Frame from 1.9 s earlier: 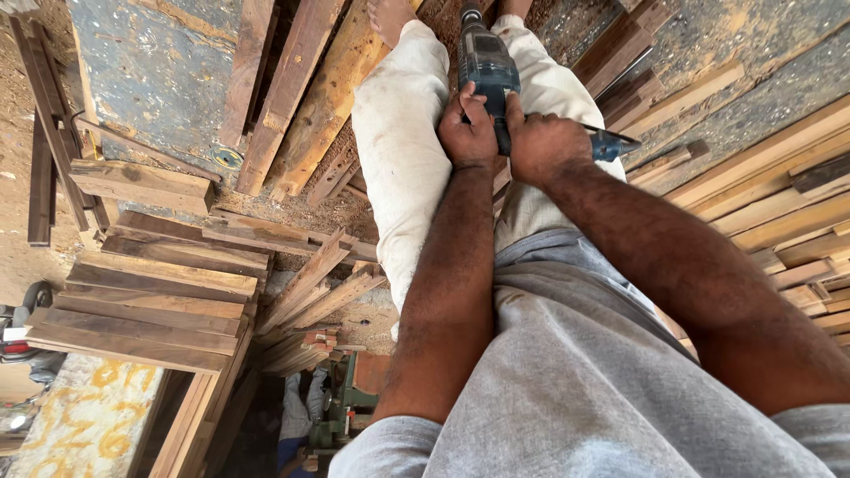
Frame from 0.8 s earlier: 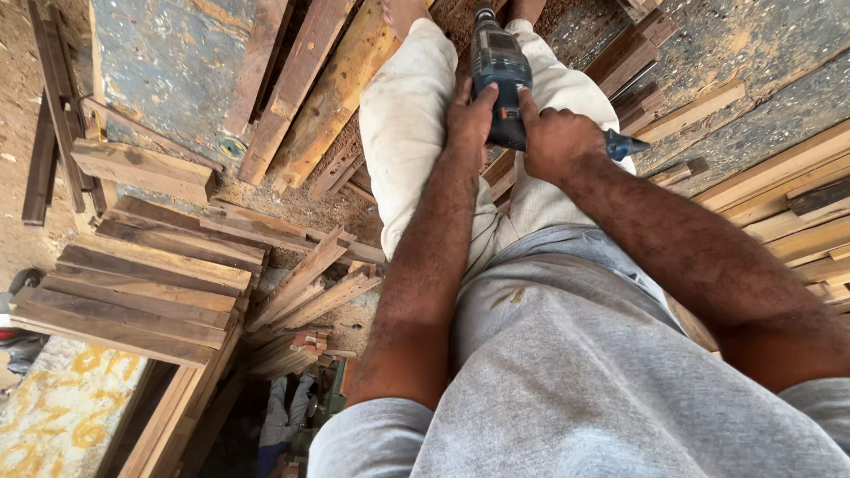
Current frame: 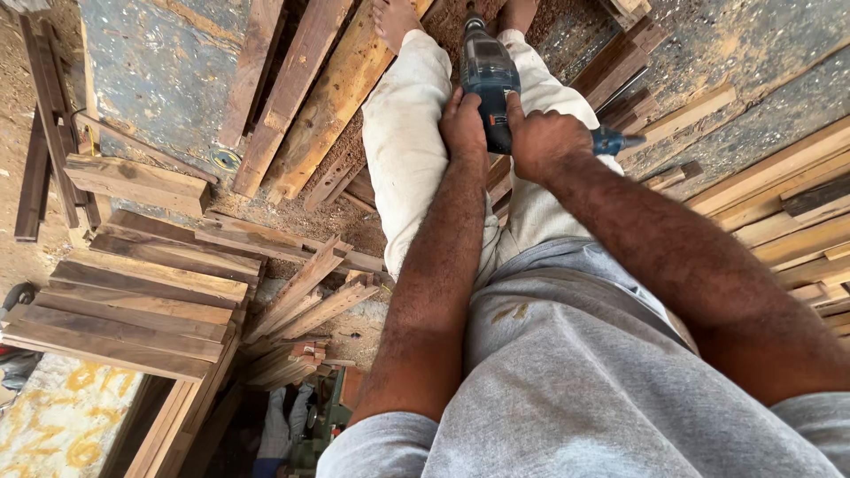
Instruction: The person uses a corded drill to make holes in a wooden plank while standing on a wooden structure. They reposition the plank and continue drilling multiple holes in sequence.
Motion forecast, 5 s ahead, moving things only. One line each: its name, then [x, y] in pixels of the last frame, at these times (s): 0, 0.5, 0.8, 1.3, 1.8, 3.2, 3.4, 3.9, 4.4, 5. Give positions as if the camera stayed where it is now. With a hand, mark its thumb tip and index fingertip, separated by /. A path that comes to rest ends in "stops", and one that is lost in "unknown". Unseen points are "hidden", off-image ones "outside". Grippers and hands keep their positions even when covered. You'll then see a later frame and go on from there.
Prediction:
blue corded power drill: [490, 82] [489, 77] [490, 73] [487, 71] [485, 66] [525, 113] stops
left hand: [475, 89]/[465, 79] [476, 86]/[461, 80] [477, 83]/[461, 77] [475, 81]/[461, 74] [473, 79]/[459, 72] [521, 131]/[489, 109] [527, 124]/[491, 99] stops
right hand: [529, 144]/[517, 91] [521, 136]/[512, 89] [521, 137]/[513, 82] [521, 133]/[512, 82] [524, 125]/[510, 76] [550, 204]/[558, 137] [550, 203]/[562, 138] [552, 188]/[563, 128] stops

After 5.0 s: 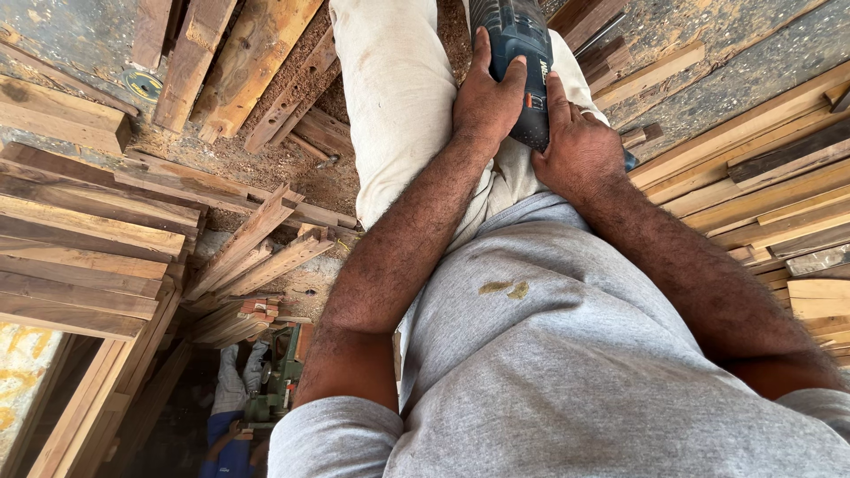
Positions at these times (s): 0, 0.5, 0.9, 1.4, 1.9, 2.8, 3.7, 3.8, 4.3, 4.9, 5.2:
blue corded power drill: [519, 56] [522, 58] [522, 55] [532, 37] [524, 15] [510, 27] [520, 21] [520, 28] [523, 22] [517, 24] [517, 25]
left hand: [520, 64]/[478, 33] [518, 62]/[476, 31] [520, 58]/[480, 29] [533, 31]/outside [519, 33]/[522, 5] [501, 34]/[512, 14] [488, 18]/[486, 2] [486, 15]/[481, 2] [504, 11]/[498, 6] [492, 17]/[492, 19] [496, 21]/[492, 20]
right hand: [543, 149]/[559, 73] [535, 150]/[561, 76] [537, 146]/[564, 73] [521, 122]/[567, 58] [537, 120]/[560, 50] [532, 124]/[550, 48] [522, 123]/[548, 55] [523, 124]/[549, 57] [521, 121]/[548, 57] [519, 127]/[544, 60] [522, 128]/[542, 60]

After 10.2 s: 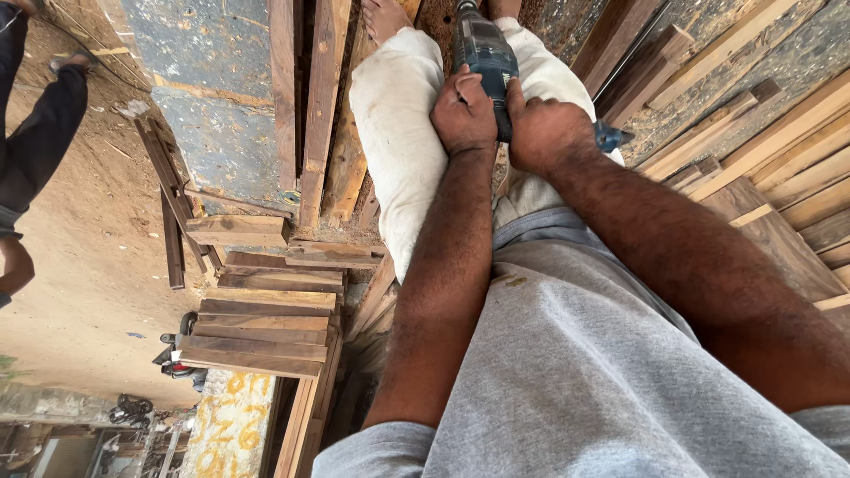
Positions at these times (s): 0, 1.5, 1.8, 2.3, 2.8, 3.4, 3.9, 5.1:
left hand: [464, 83]/[476, 77] [472, 74]/[470, 59] [479, 80]/[466, 62] [481, 79]/[468, 61] [450, 56]/[447, 50] [453, 70]/[465, 62] stops

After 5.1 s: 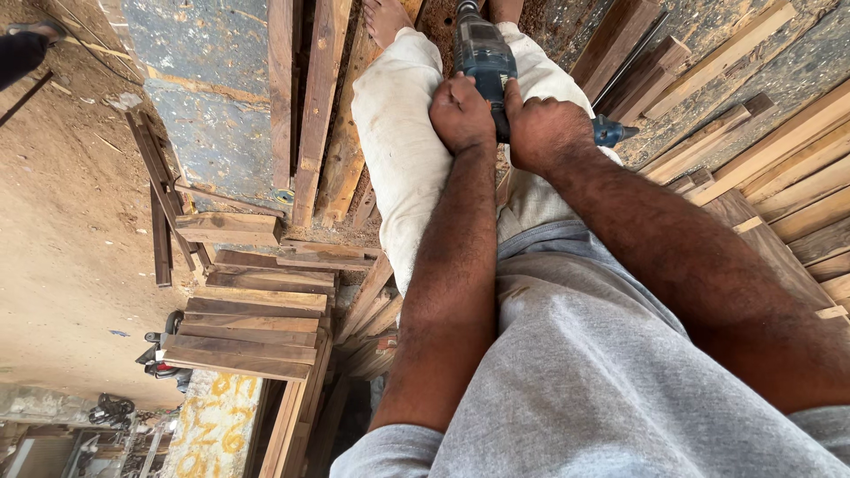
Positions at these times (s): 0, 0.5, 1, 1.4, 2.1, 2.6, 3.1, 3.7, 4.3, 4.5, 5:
blue corded power drill: [485, 64] [486, 63] [485, 63] [482, 61] [486, 58] [486, 68] [481, 59] [472, 53] [476, 54] [474, 51] [475, 45]
left hand: [459, 80]/[472, 77] [456, 78]/[469, 72] [456, 80]/[469, 76] [459, 85]/[474, 82] [464, 63]/[438, 59] [476, 85]/[463, 75] [473, 79]/[467, 71] [466, 59]/[458, 58] [467, 66]/[459, 64] stops
right hand: [523, 138]/[516, 80] [521, 139]/[516, 77] [524, 142]/[516, 79] [525, 129]/[515, 79] [534, 131]/[516, 76] [543, 130]/[518, 83] [533, 118]/[510, 69] [510, 101]/[499, 57] stops

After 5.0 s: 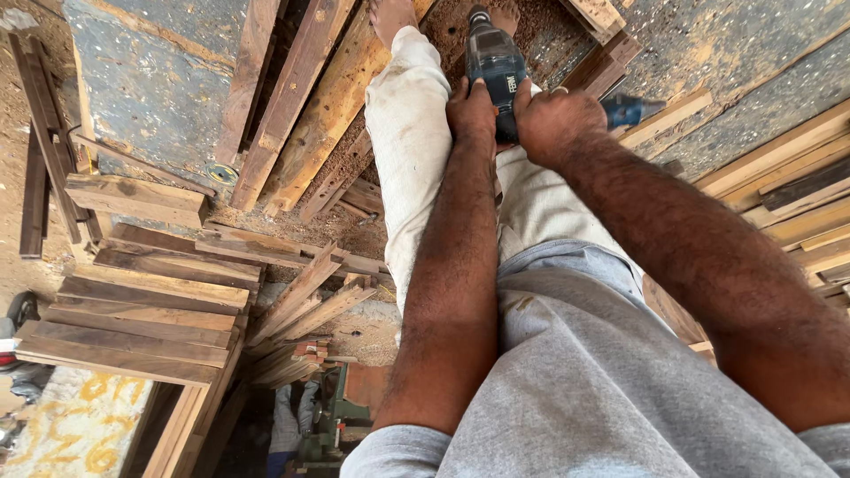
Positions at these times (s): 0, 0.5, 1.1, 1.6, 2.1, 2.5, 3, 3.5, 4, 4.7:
blue corded power drill: [497, 69] [495, 73] [498, 76] [499, 69] [499, 73] [498, 71] [494, 76] [509, 36] [505, 6] outside
left hand: [481, 88]/[468, 82] [479, 89]/[466, 85] [481, 81]/[467, 75] [480, 85]/[467, 82] [483, 80]/[468, 77] [479, 87]/[467, 84] [474, 91]/[466, 88] [480, 53]/[485, 54] [478, 10]/[474, 5] outside
right hand: [534, 130]/[530, 86] [536, 128]/[530, 86] [539, 129]/[544, 97] [539, 124]/[549, 101] [543, 123]/[551, 102] [540, 121]/[545, 92] [537, 125]/[541, 93] [539, 85]/[546, 62] [538, 87]/[540, 52] [566, 71]/[562, 42]

